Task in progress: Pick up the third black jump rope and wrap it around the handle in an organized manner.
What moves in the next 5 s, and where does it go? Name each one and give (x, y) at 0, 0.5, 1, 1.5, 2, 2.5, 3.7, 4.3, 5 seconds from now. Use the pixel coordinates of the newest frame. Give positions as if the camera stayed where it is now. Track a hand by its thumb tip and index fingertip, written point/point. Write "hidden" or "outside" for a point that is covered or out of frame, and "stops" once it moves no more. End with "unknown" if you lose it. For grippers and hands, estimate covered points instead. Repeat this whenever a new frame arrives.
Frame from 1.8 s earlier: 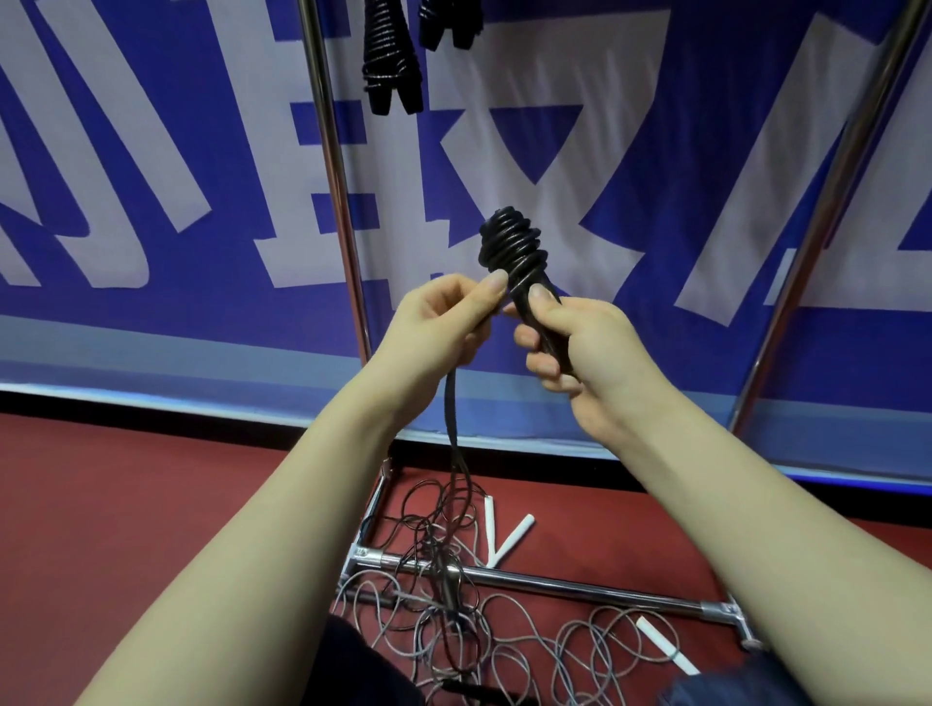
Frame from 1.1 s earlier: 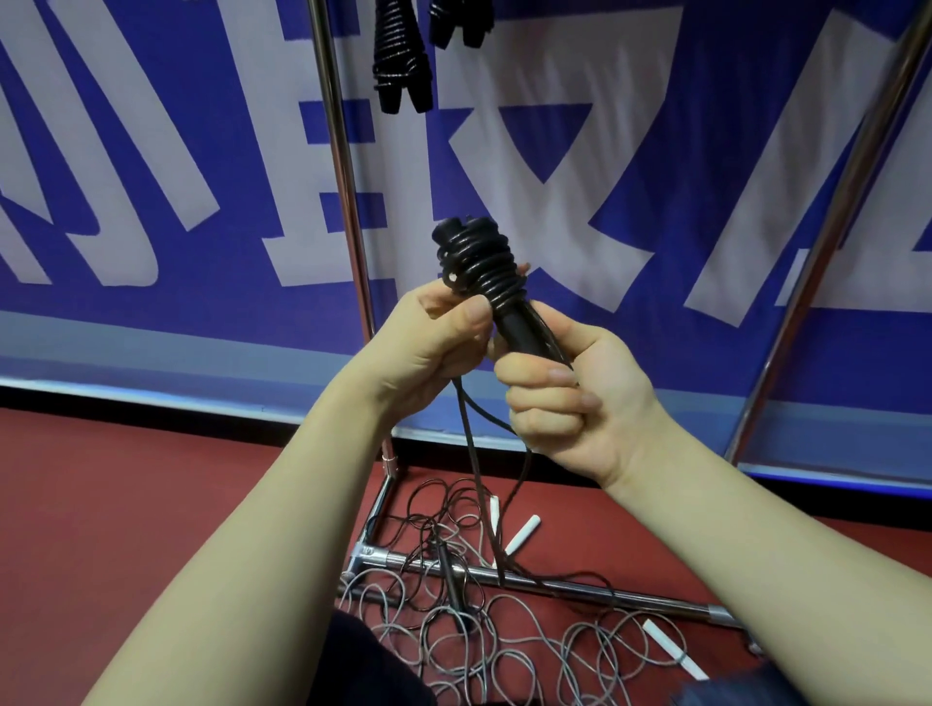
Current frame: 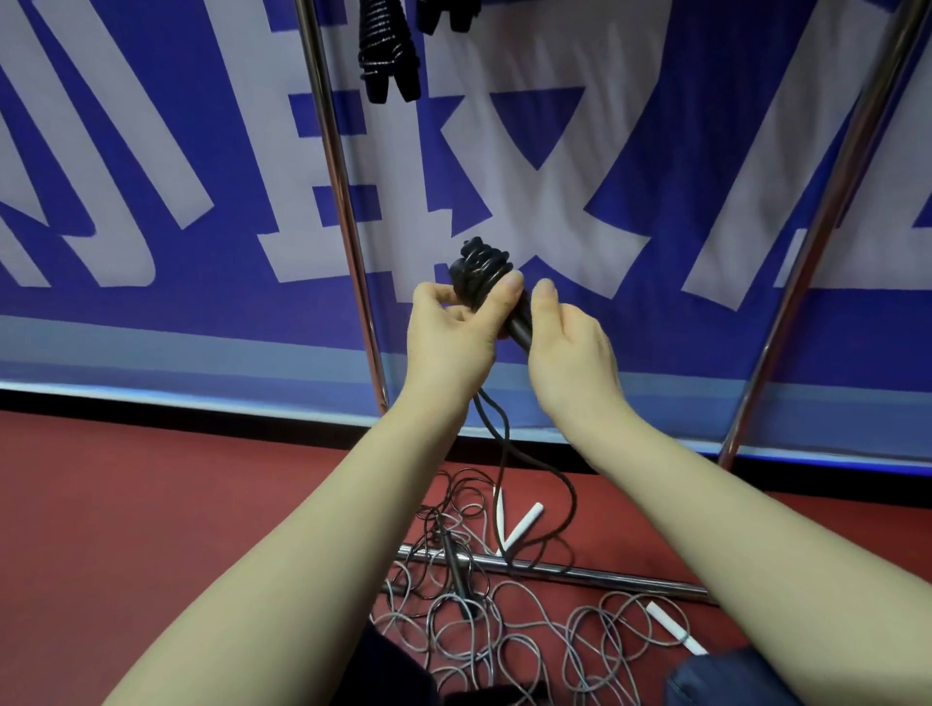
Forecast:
black jump rope: (499, 296) (539, 288) (510, 284) (489, 288) (506, 265) (494, 262) (494, 252) (485, 240) (505, 372)
left hand: (515, 272)/(473, 293) (522, 305)/(508, 268) (513, 267)/(502, 291) (502, 270)/(471, 313) (488, 275)/(487, 286) (496, 249)/(490, 299) (482, 243)/(492, 283) (477, 257)/(510, 250) (522, 358)/(501, 372)
right hand: (544, 284)/(534, 345) (536, 314)/(548, 334) (550, 291)/(526, 312) (502, 322)/(525, 315) (518, 296)/(499, 322) (516, 284)/(502, 306) (519, 286)/(482, 311) (487, 321)/(483, 314) (491, 379)/(482, 339)

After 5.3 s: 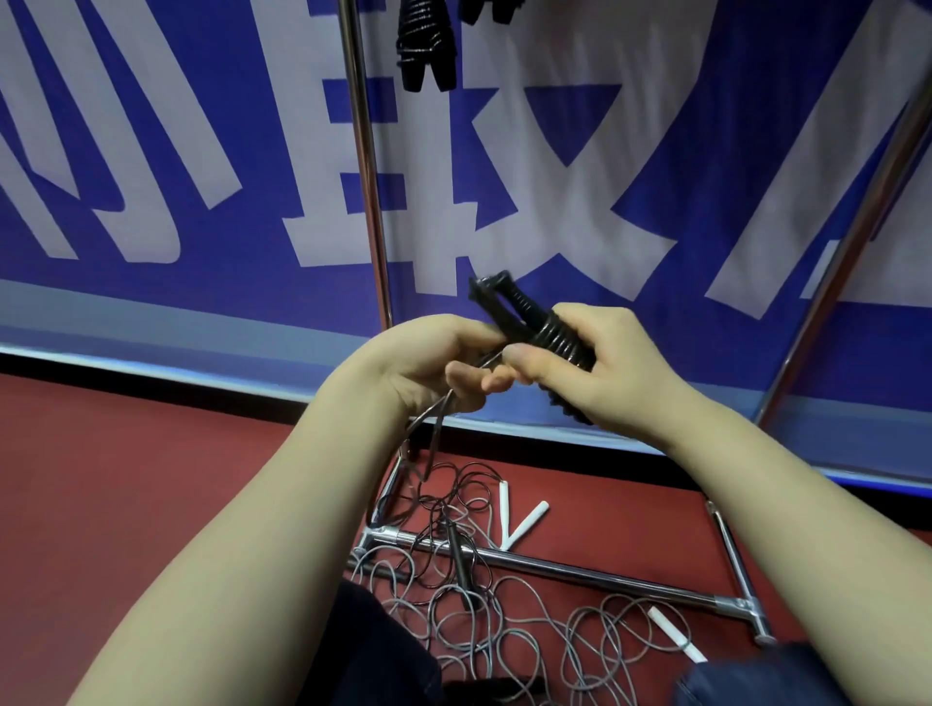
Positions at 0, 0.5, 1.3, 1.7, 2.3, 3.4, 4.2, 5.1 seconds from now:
black jump rope: (542, 338) (605, 316) (614, 326) (562, 362) (548, 409) (597, 383) (600, 343) (548, 439)
left hand: (515, 343)/(523, 362) (527, 357)/(520, 357) (551, 338)/(541, 368) (553, 372)/(551, 404) (521, 323)/(562, 360) (541, 338)/(551, 353) (548, 336)/(533, 360) (514, 344)/(532, 376)
right hand: (501, 350)/(538, 361) (569, 305)/(583, 314) (581, 326)/(597, 314) (553, 370)/(568, 347) (522, 440)/(536, 433) (580, 353)/(579, 406) (569, 365)/(585, 361) (496, 451)/(559, 455)

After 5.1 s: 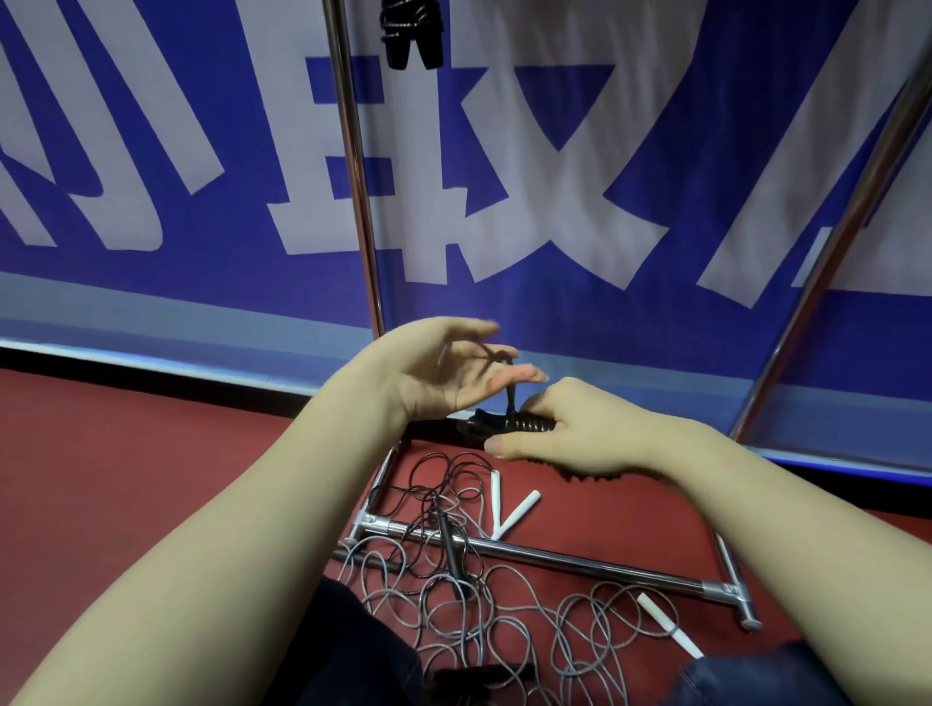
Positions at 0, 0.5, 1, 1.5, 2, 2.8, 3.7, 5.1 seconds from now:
black jump rope: (536, 429) (569, 398) (613, 358) (619, 357) (601, 356) (559, 329) (565, 338) (569, 313)

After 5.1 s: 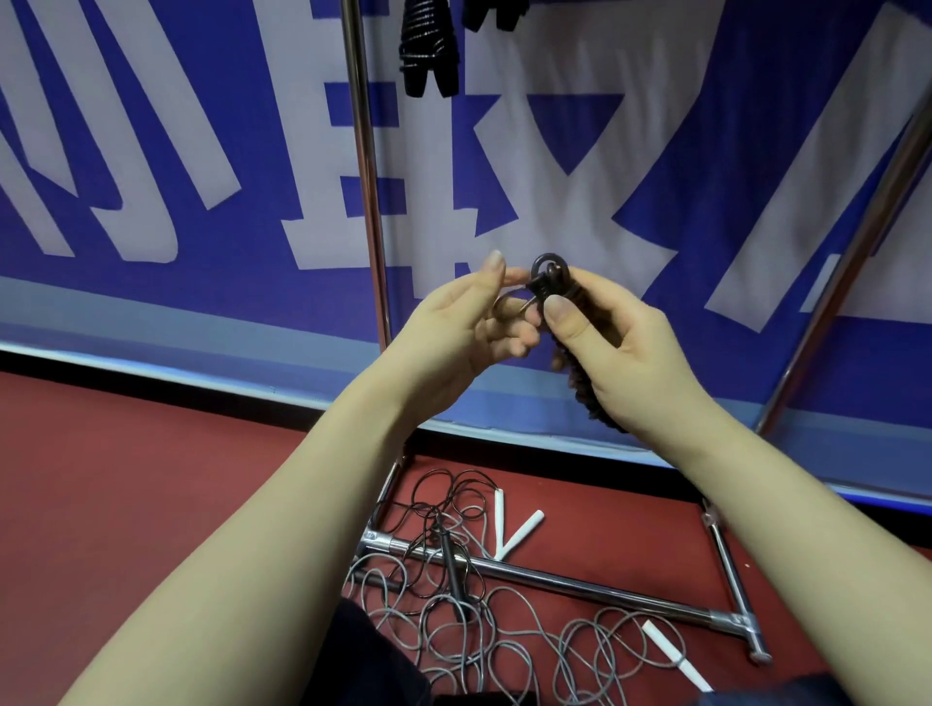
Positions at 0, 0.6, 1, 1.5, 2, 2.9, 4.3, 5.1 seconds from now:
black jump rope: (580, 338) (557, 325) (513, 325) (507, 321) (510, 323) (500, 321) (496, 328) (502, 341)
left hand: (497, 255)/(532, 284) (549, 263)/(578, 263) (524, 267)/(544, 262) (520, 266)/(543, 253) (507, 264)/(532, 273) (505, 268)/(502, 252) (498, 273)/(505, 273) (521, 295)/(517, 280)
right hand: (548, 295)/(532, 267) (569, 270)/(568, 237) (568, 269)/(558, 271) (566, 261)/(537, 274) (572, 225)/(565, 223) (553, 243)/(548, 237) (540, 272)/(518, 270) (548, 291)/(536, 260)

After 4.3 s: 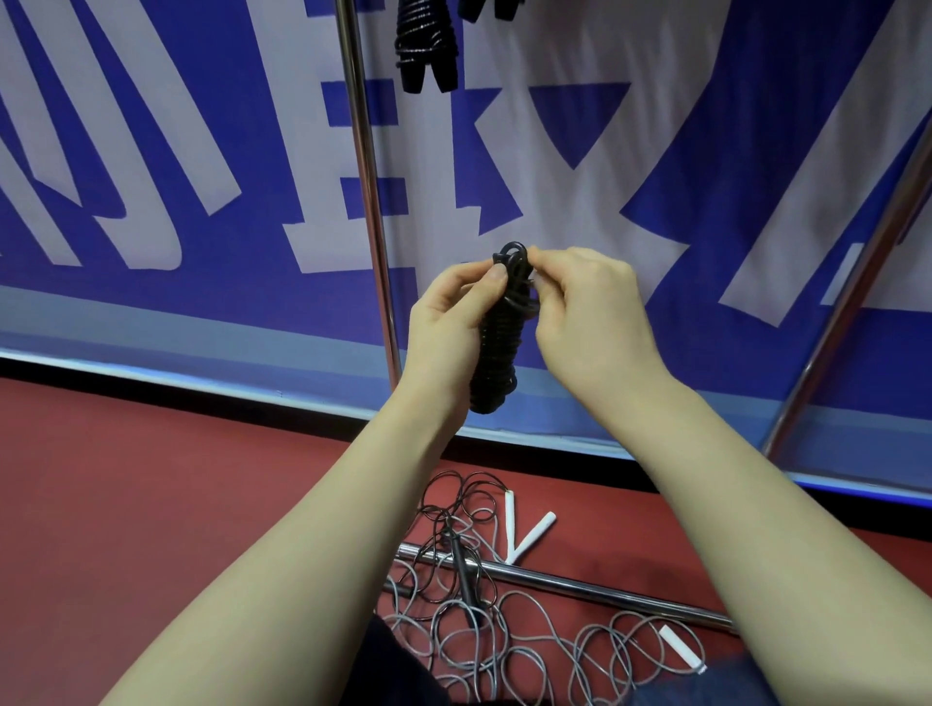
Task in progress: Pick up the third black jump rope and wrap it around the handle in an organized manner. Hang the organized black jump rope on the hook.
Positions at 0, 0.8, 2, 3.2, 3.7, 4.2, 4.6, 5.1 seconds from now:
black jump rope: (501, 332) (509, 343) (487, 414) hidden hidden outside outside outside
left hand: (501, 274)/(509, 274) (526, 297)/(521, 281) (547, 377)/(544, 385) (577, 95)/(582, 103) outside outside outside (555, 266)/(565, 215)
right hand: (546, 272)/(522, 270) (554, 292)/(541, 260) (555, 325)/(548, 326) (598, 84)/(589, 80) outside outside outside (581, 306)/(588, 283)

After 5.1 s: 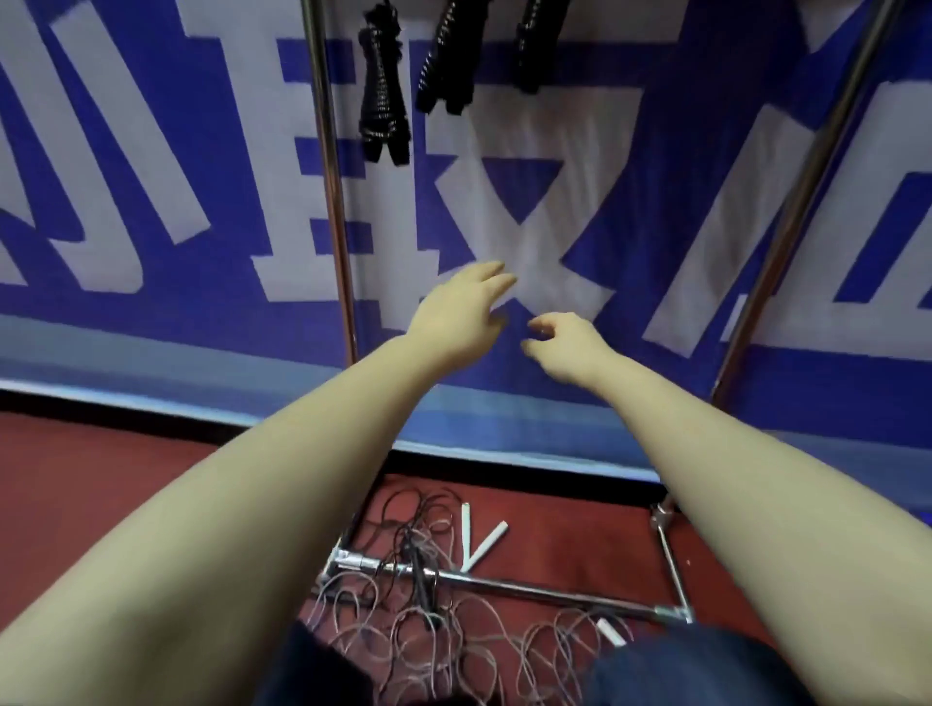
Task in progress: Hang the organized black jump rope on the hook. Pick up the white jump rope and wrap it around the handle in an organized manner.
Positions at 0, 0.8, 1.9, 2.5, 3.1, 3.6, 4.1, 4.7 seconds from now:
white-handled jump rope: hidden (475, 534) (484, 510) (489, 488) (535, 321) (622, 305) (542, 341) (550, 338)
left hand: (501, 311)/(509, 268) (422, 568)/(413, 573) (490, 556)/(478, 537) (471, 500)/(477, 502) (493, 219)/(501, 259) (475, 330)/(480, 355) (505, 420)/(525, 389) (538, 403)/(514, 380)
right hand: (523, 344)/(530, 322) (499, 585)/(503, 588) (475, 530)/(476, 531) (491, 499)/(474, 464) (487, 310)/(523, 323) (588, 290)/(613, 302) (487, 302)/(516, 319) (525, 306)/(531, 325)

